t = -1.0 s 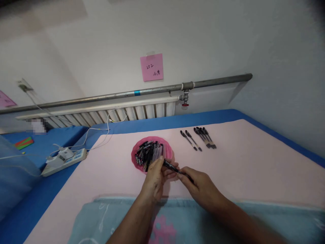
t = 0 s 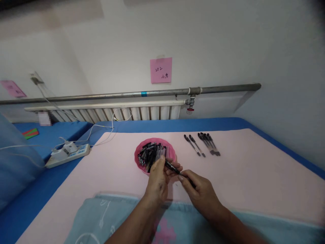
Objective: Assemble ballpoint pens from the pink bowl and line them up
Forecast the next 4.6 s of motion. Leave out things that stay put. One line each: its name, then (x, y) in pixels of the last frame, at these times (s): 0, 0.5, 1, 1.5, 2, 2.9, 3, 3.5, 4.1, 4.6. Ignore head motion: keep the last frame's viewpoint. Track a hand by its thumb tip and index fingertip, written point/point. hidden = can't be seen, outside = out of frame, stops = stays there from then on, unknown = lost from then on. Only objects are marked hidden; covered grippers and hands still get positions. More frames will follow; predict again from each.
clear pen barrel with black grip: (187, 178) (187, 178) (185, 178) (185, 178) (185, 179) (180, 180) (179, 180) (181, 179) (181, 180) (185, 181)
black pen cap: (171, 166) (170, 166) (169, 166) (168, 167) (167, 166) (165, 166) (162, 164) (166, 166) stops
left hand: (164, 154)/(171, 159) (164, 154)/(171, 159) (163, 153)/(171, 159) (162, 154)/(170, 160) (160, 153)/(168, 159) (159, 153)/(165, 158) (157, 153)/(163, 156) (161, 153)/(166, 159) stops
right hand: (181, 176)/(179, 181) (180, 176)/(178, 180) (180, 176)/(177, 180) (179, 177)/(176, 181) (180, 178)/(177, 182) (177, 179)/(178, 188) (177, 180)/(179, 189) (178, 179)/(180, 187) stops

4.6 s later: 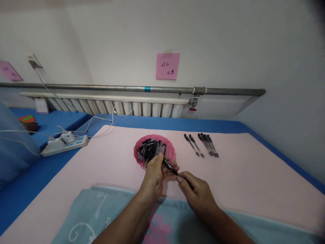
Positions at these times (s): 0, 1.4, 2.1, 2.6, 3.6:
clear pen barrel with black grip: (185, 179) (185, 180) (181, 190) (184, 180) (187, 179)
black pen cap: (168, 165) (167, 164) (153, 157) (162, 160) (172, 165)
left hand: (164, 152)/(169, 158) (163, 151)/(168, 157) (151, 146)/(158, 152) (158, 147)/(163, 153) (171, 154)/(171, 161)
right hand: (179, 177)/(177, 184) (180, 178)/(177, 184) (177, 188)/(175, 193) (179, 180)/(179, 188) (181, 176)/(180, 185)

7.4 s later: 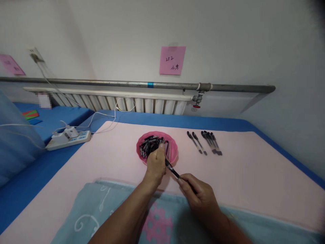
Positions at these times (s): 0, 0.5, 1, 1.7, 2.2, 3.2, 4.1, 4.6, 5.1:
clear pen barrel with black grip: (186, 182) (185, 180) (188, 173) (200, 168) (204, 168) (204, 169) (265, 221) outside outside
black pen cap: (168, 164) (167, 164) (152, 155) (178, 197) (183, 201) (182, 200) (194, 185) (227, 218) (242, 227)
small black pen end plug: hidden hidden hidden hidden hidden (195, 182) hidden hidden (204, 191)
left hand: (162, 144)/(165, 158) (162, 143)/(165, 157) (148, 138)/(150, 151) (197, 179)/(187, 182) (200, 177)/(198, 191) (203, 182)/(192, 185) (199, 175)/(192, 168) (232, 208)/(225, 201) (242, 225)/(236, 207)
right hand: (180, 179)/(179, 187) (180, 180)/(179, 186) (185, 174)/(184, 181) (199, 161)/(200, 165) (205, 160)/(201, 163) (207, 161)/(202, 163) (262, 217)/(258, 213) outside/(299, 242) outside

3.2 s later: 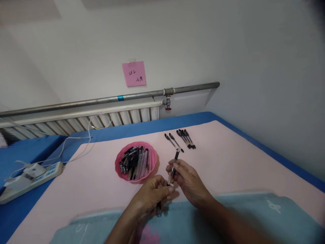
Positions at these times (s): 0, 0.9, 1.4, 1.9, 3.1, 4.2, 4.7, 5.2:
clear pen barrel with black grip: (173, 169) (219, 202) (245, 219) (249, 225) (261, 223) (179, 166) (182, 168) (181, 170)
black pen cap: (159, 208) (168, 188) (193, 212) (203, 216) (166, 208) (149, 165) (165, 187) (166, 185)
small black pen end plug: (169, 185) hidden hidden (169, 194) (165, 196) hidden hidden hidden
left hand: (174, 183)/(168, 188) (169, 177)/(166, 171) (193, 201)/(191, 195) (201, 214)/(198, 198) (164, 208)/(161, 197) (147, 160)/(147, 159) (169, 171)/(168, 168) (170, 169)/(167, 171)
right hand: (174, 162)/(172, 164) (216, 200)/(214, 197) (240, 215)/(240, 212) (243, 222)/(238, 215) (256, 212)/(249, 209) (168, 168)/(168, 168) (171, 164)/(174, 168) (169, 165)/(173, 169)

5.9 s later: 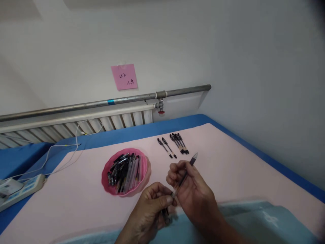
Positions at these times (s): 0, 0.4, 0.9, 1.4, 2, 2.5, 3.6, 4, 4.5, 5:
clear pen barrel with black grip: (185, 175) (186, 174) (179, 172) (176, 170) (176, 170) (176, 171) (179, 169) (161, 185) (164, 185) (163, 188)
black pen cap: (166, 216) (165, 214) (159, 209) (156, 206) (156, 205) (155, 205) (157, 200) (149, 190) (151, 181) (150, 184)
small black pen end plug: hidden (174, 197) (167, 192) (164, 190) (163, 188) (161, 187) (169, 187) hidden hidden hidden
left hand: (173, 195)/(169, 194) (173, 197)/(169, 195) (166, 190)/(163, 192) (163, 188)/(159, 190) (162, 188)/(159, 190) (162, 186)/(159, 190) (158, 180)/(158, 184) (147, 175)/(150, 176) (148, 178)/(152, 171) (146, 177)/(153, 173)
right hand: (187, 160)/(183, 166) (188, 159)/(184, 164) (177, 162)/(175, 172) (171, 169)/(173, 173) (171, 172)/(171, 174) (169, 173)/(167, 174) (175, 165)/(173, 171) (154, 192)/(157, 197) (155, 184)/(158, 189) (154, 187)/(157, 193)

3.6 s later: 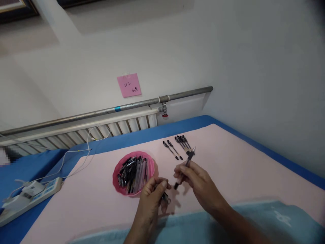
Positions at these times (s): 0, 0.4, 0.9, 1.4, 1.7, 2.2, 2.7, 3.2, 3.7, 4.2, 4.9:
clear pen barrel with black grip: (185, 169) (168, 184) (171, 184) (170, 186) (170, 186) (172, 184) (165, 194) (170, 188) stops
black pen cap: (166, 198) (158, 189) (158, 181) (158, 183) (158, 182) (152, 179) (135, 170) (142, 173) (149, 176) (151, 176) (152, 180)
left hand: (165, 180)/(165, 183) (155, 175)/(158, 176) (156, 177)/(159, 171) (154, 176)/(160, 173) (155, 179)/(162, 173) (150, 175)/(152, 175) (134, 170)/(133, 165) (140, 171)/(140, 169) (147, 175)/(147, 173) (149, 176)/(149, 174) (148, 171)/(150, 172)
right hand: (180, 165)/(179, 171) (162, 190)/(165, 195) (163, 183)/(166, 188) (162, 185)/(165, 192) (162, 186)/(163, 191) (167, 175)/(162, 183) (162, 192)/(157, 192) (166, 189)/(159, 185) (167, 188)/(160, 185) (168, 188)/(163, 190) (166, 188)/(163, 193)

